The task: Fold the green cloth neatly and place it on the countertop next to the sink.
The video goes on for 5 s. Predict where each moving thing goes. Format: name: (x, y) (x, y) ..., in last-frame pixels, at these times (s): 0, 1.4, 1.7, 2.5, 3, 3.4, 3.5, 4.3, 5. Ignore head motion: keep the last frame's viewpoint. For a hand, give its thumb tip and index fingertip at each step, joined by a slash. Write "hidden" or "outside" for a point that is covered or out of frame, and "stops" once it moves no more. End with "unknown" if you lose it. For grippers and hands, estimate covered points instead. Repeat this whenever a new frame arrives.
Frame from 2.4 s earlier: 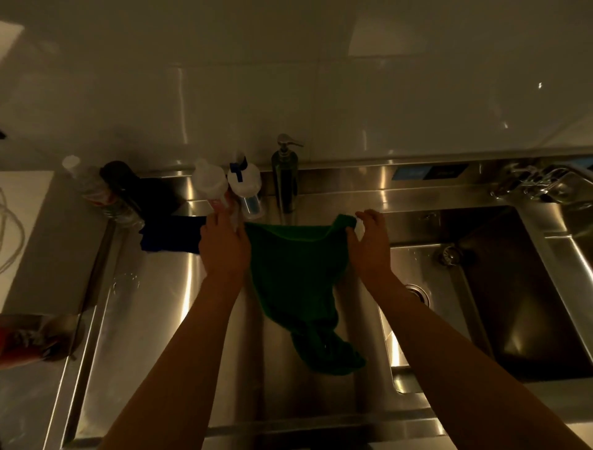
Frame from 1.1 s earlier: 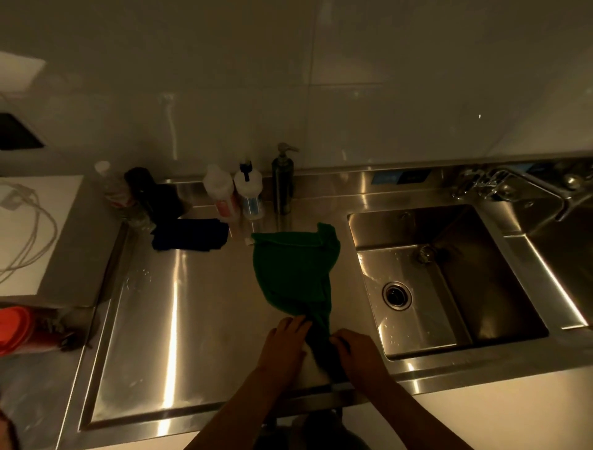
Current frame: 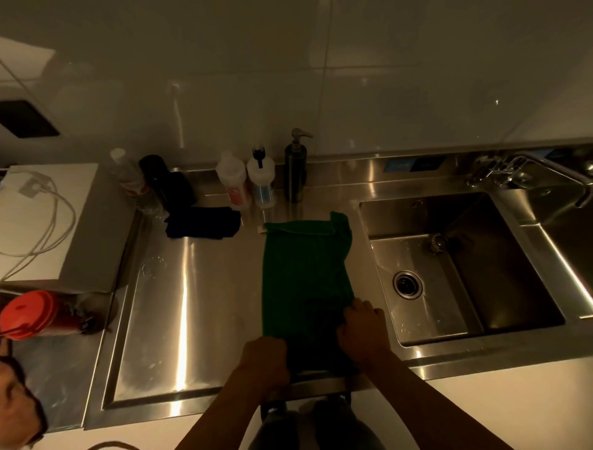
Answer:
green cloth: (306, 288) (314, 291) (313, 286) (313, 288) (314, 287) (315, 284) (315, 286) (312, 273) (310, 280)
left hand: (281, 363)/(277, 359) (297, 243)/(294, 235) (296, 232)/(292, 216) (291, 236)/(286, 217) (299, 256)/(297, 232) (297, 240)/(289, 224) (303, 238)/(295, 219) (312, 320)/(317, 305) (311, 361)/(319, 350)
right hand: (344, 324)/(346, 322) (324, 238)/(323, 223) (326, 223)/(329, 205) (328, 232)/(332, 214) (325, 249)/(329, 229) (326, 233)/(333, 213) (328, 230)/(337, 213) (336, 313)/(334, 284) (344, 370)/(339, 342)

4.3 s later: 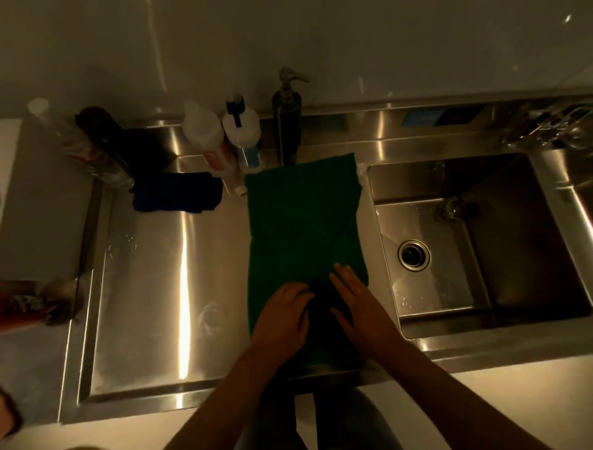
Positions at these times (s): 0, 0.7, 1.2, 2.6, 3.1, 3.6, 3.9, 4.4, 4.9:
green cloth: (306, 260) (303, 267) (304, 267) (305, 263) (307, 255) (306, 255) (309, 250) (308, 236) (307, 227)
left hand: (305, 315)/(311, 297) (303, 358)/(312, 344) (274, 338)/(282, 337) (259, 290)/(249, 309) (303, 282)/(285, 293) (249, 267)/(258, 261) (252, 233)/(248, 248) (237, 198)/(245, 198) (245, 171)/(249, 171)
right hand: (333, 307)/(332, 273) (339, 372)/(335, 340) (336, 356)/(332, 329) (359, 289)/(351, 281) (316, 300)/(319, 278) (361, 263)/(355, 256) (358, 238)/(362, 243) (366, 191)/(360, 192) (359, 164)/(355, 161)

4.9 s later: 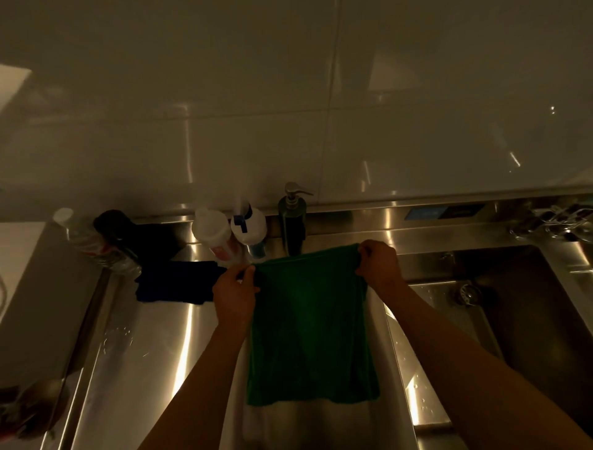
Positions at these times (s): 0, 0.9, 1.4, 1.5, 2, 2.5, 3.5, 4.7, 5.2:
green cloth: (310, 327) (309, 313) (311, 322) (309, 326) (309, 348) (308, 355) (308, 372) (304, 376) (303, 381)
left hand: (249, 267)/(253, 267) (281, 368)/(281, 349) (245, 397)/(252, 391) (239, 401)/(247, 396) (255, 429)/(247, 413) (249, 425)/(251, 425) outside/(244, 443) outside outside
right hand: (364, 259)/(360, 255) (343, 345)/(343, 326) (375, 394)/(366, 376) (383, 395)/(374, 377) (384, 423)/(385, 404) (392, 418)/(386, 406) (385, 434)/outside outside/(381, 439) outside/(379, 442)

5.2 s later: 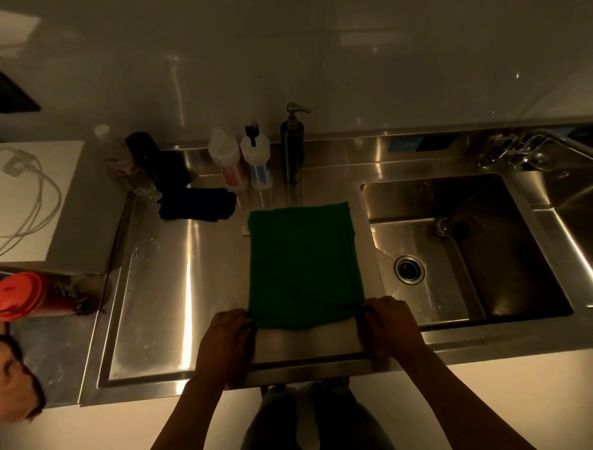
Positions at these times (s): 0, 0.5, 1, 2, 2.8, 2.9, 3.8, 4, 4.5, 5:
green cloth: (303, 266) (304, 264) (302, 242) (300, 232) (307, 243) (309, 250) (312, 284) (312, 285) (311, 283) (311, 280)
left hand: (246, 329)/(251, 325) (247, 315)/(251, 311) (239, 256)/(244, 251) (278, 259)/(277, 247) (277, 278)/(283, 261) (280, 280)/(283, 262) (290, 348)/(296, 325) (300, 356)/(303, 341) (312, 352)/(305, 332) (303, 354)/(307, 333)
right hand: (367, 311)/(362, 309) (366, 306)/(359, 302) (363, 238)/(358, 236) (340, 250)/(337, 243) (347, 295)/(344, 268) (339, 317)/(339, 289) (324, 345)/(328, 312) (333, 350)/(327, 328) (349, 338)/(338, 326) (347, 331)/(337, 318)

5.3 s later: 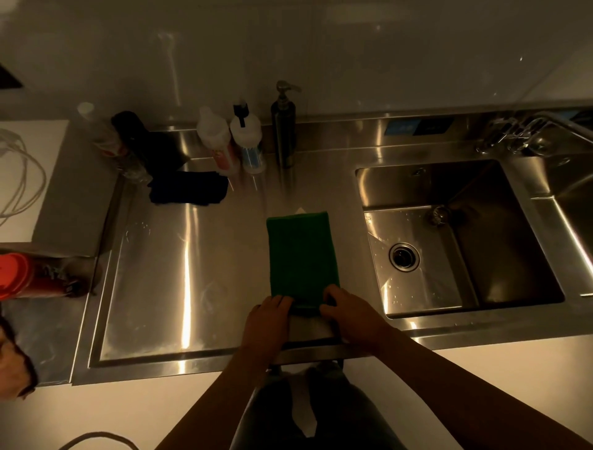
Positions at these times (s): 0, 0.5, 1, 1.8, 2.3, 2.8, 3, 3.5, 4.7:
green cloth: (302, 263) (302, 261) (300, 254) (298, 232) (295, 238) (231, 223) (189, 207) (159, 173) (152, 172)
left hand: (284, 318)/(292, 300) (285, 307)/(288, 293) (280, 287)/(281, 275) (276, 226)/(273, 211) (274, 239)/(274, 234) (211, 230)/(217, 220) (170, 213)/(176, 202) (144, 171)/(143, 163) (254, 122)/(255, 118)
right hand: (321, 320)/(322, 312) (334, 314)/(331, 305) (334, 278)/(325, 270) (317, 227)/(320, 208) (313, 236)/(316, 227) (262, 226)/(261, 212) (225, 207)/(222, 197) (199, 164)/(202, 152) (341, 144)/(350, 124)

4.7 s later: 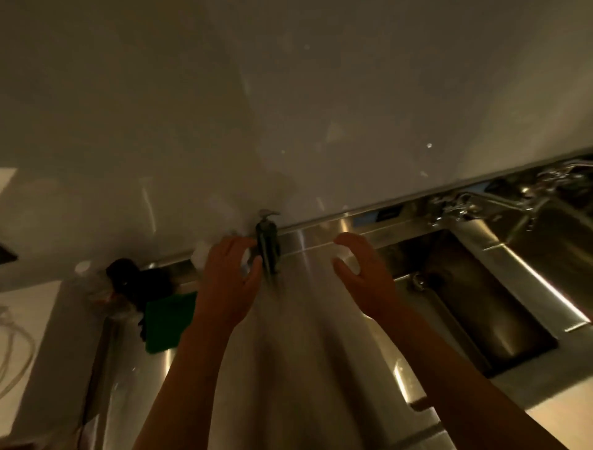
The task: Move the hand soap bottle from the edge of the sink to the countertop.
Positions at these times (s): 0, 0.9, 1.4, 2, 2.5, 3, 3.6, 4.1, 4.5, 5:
left hand: (257, 256)/(255, 249) outside outside outside outside outside outside outside outside outside
right hand: (333, 258)/(334, 239) outside outside outside outside outside outside outside outside outside

